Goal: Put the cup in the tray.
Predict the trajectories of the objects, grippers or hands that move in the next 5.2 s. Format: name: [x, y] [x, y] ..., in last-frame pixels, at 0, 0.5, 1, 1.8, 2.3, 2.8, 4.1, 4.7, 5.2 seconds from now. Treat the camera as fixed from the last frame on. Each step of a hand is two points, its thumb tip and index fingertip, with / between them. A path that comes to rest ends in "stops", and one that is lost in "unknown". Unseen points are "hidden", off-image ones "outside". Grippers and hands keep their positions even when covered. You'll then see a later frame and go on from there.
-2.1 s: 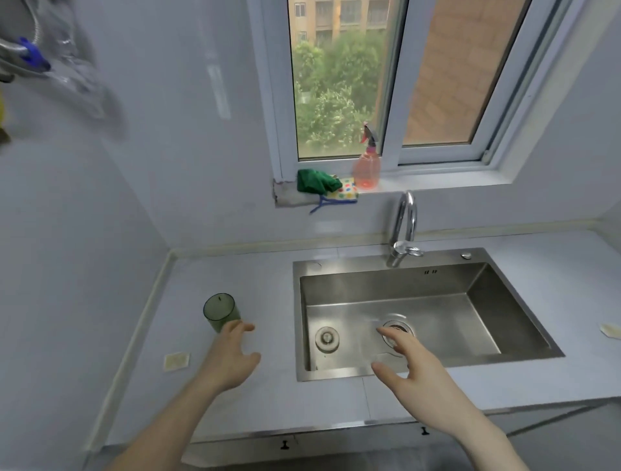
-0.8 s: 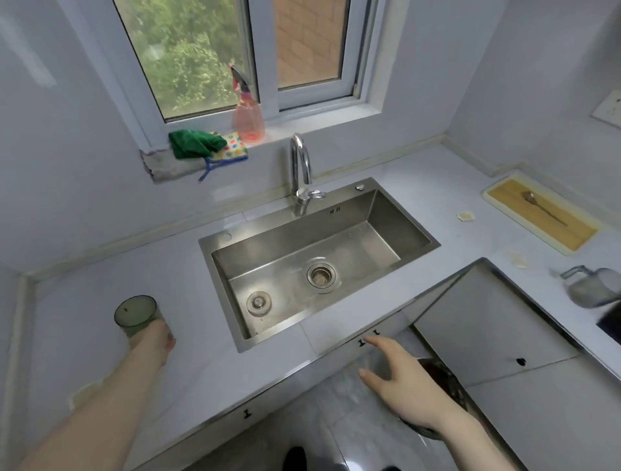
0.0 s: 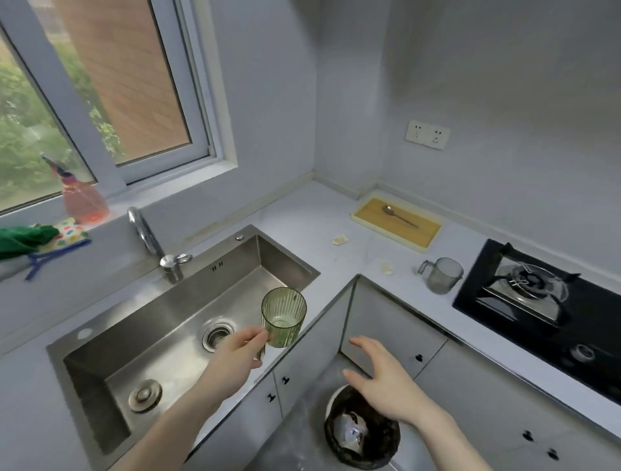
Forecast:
green ribbed mug: [283, 317] [360, 270] [394, 258] [411, 250] stops
gray ribbed mug with handle: [443, 276] [443, 276] [443, 276] [439, 274] [437, 262] stops
left hand: [263, 333]/[277, 338] [347, 281]/[358, 285] [385, 258]/[386, 265] [404, 245]/[405, 250] [402, 243]/[403, 241] [464, 290]/[471, 282] outside outside outside
right hand: [344, 369]/[349, 336] [437, 328]/[440, 302] [439, 287]/[449, 272] [433, 273]/[434, 270] [430, 266]/[431, 258] [512, 326]/[517, 309] outside outside outside

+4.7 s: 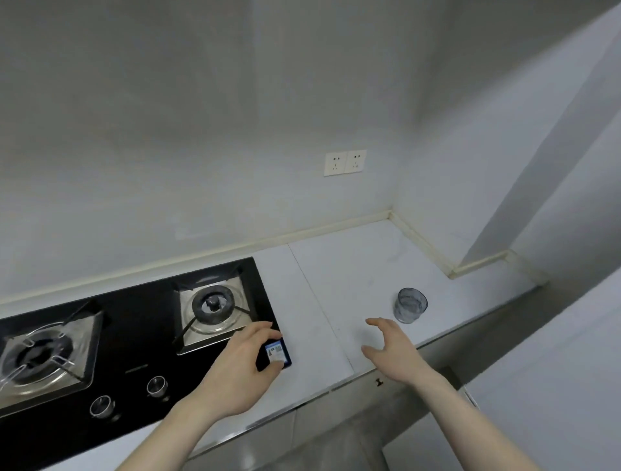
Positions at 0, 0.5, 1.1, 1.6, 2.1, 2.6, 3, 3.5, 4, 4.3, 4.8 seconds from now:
dark gray glass tumbler: [409, 305] [405, 304] [387, 314] [279, 341] outside outside outside outside outside outside outside
left hand: [282, 359]/[283, 332] [320, 334]/[313, 313] [298, 364]/[289, 342] [195, 439]/[182, 416] outside outside outside outside outside outside outside
right hand: [365, 348]/[367, 322] [403, 306]/[423, 284] [387, 319]/[393, 299] [280, 365]/[274, 320] outside outside outside outside outside outside outside

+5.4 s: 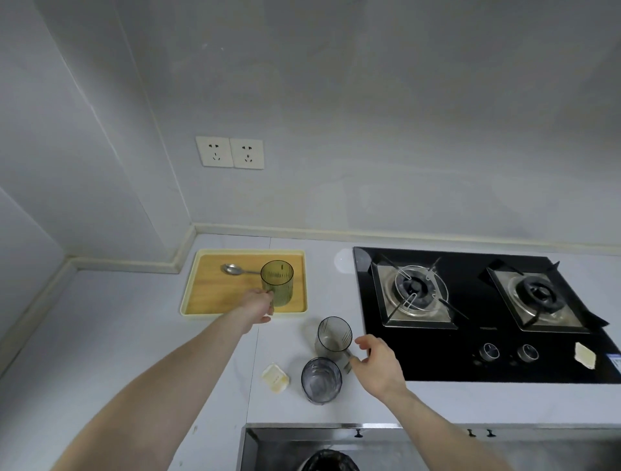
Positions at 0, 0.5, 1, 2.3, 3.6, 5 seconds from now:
green ribbed mug: [278, 282] [288, 288] stops
gray ribbed mug with handle: [333, 338] [333, 338] [333, 338] [335, 339] [247, 320] [218, 290]
dark gray glass tumbler: [321, 380] [321, 380] [321, 380] [244, 289] [262, 291] [262, 291]
left hand: [272, 293]/[268, 294] [281, 306]/[280, 301] [306, 380]/[297, 378] [232, 298]/[236, 299] [182, 366]/[182, 353] [180, 422]/[179, 407]
right hand: [351, 358]/[354, 344] [353, 361]/[355, 347] [350, 358]/[350, 352] [341, 361]/[341, 372] [261, 338]/[260, 347] [280, 394]/[274, 379]

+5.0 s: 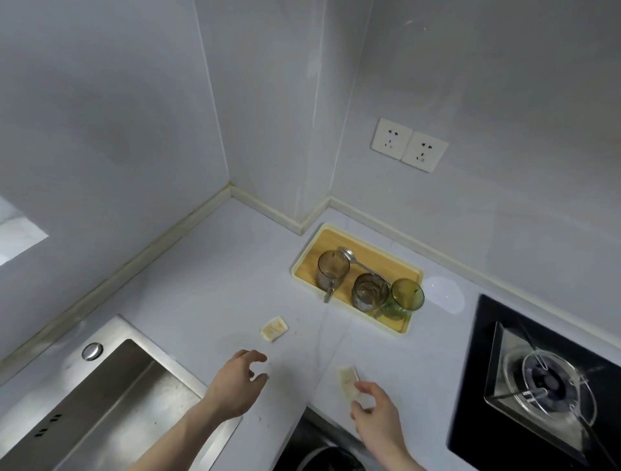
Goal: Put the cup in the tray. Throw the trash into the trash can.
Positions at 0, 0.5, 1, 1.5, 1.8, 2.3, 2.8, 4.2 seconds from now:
small pale yellow wrapper: [348, 381] [348, 381] [348, 381] [348, 381] [348, 381] [347, 379] outside hidden
left hand: [264, 371]/[267, 357] [303, 417]/[304, 395] outside outside outside outside outside unknown
right hand: [354, 405]/[353, 387] [376, 431]/[378, 409] outside/[433, 470] outside outside [360, 442]/[344, 405] outside unknown

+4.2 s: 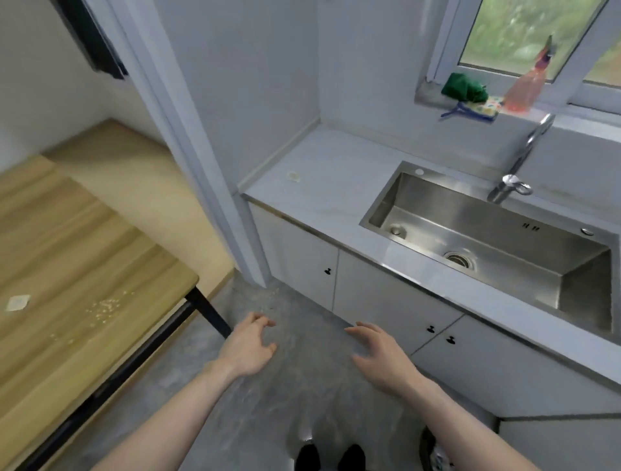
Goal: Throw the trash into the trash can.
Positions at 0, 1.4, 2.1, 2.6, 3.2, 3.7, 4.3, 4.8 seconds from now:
small whitish wrapper: [17, 303] [17, 303] [13, 300] [134, 251] [241, 201] [269, 175] [264, 151] [272, 152]
left hand: [277, 342]/[273, 323] [55, 305]/[38, 300] [39, 306]/[25, 308] [122, 282]/[134, 259] [223, 224]/[239, 203] [255, 197]/[266, 180] [253, 167]/[262, 157] [260, 166]/[270, 156]
right hand: [352, 353]/[346, 331] [113, 272]/[115, 261] [129, 267]/[127, 258] [166, 269]/[172, 261] [291, 244]/[298, 233] [308, 203]/[313, 193] [288, 182]/[291, 174] [288, 179]/[300, 171]

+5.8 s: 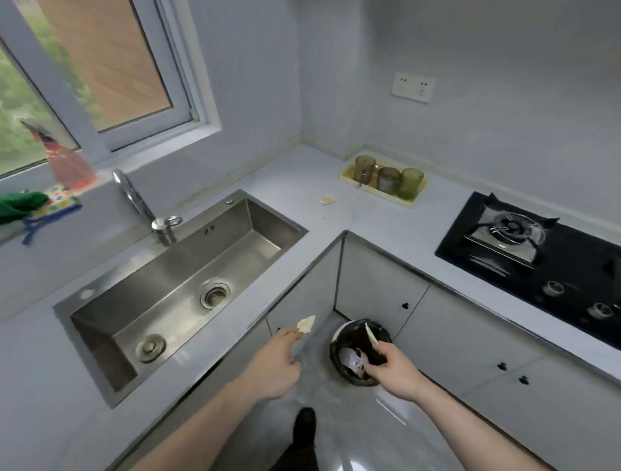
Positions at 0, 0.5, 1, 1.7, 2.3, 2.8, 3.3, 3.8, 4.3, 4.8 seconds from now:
small whitish wrapper: [307, 324] [354, 292] [369, 289] hidden hidden hidden hidden hidden hidden hidden
small pale yellow wrapper: [372, 336] [396, 319] hidden hidden hidden hidden hidden hidden hidden hidden
small pale yellow wrapper: [327, 200] [327, 200] [327, 200] [327, 200] [330, 200] [356, 204] [376, 284] [387, 296] [394, 300] hidden
left hand: [294, 361]/[302, 333] [342, 311]/[350, 301] [362, 299]/[366, 302] [367, 271]/[369, 271] [336, 208]/[333, 200] [355, 215]/[356, 203] [367, 290]/[376, 285] [379, 302]/[385, 297] [388, 304]/[392, 297] [481, 282]/[493, 272]
right hand: [370, 370]/[374, 370] [396, 334]/[389, 329] [412, 311]/[409, 308] [411, 273]/[404, 269] [407, 242]/[405, 235] [417, 254]/[418, 247] [429, 281]/[430, 273] [447, 298]/[449, 289] [472, 318]/[475, 309] outside

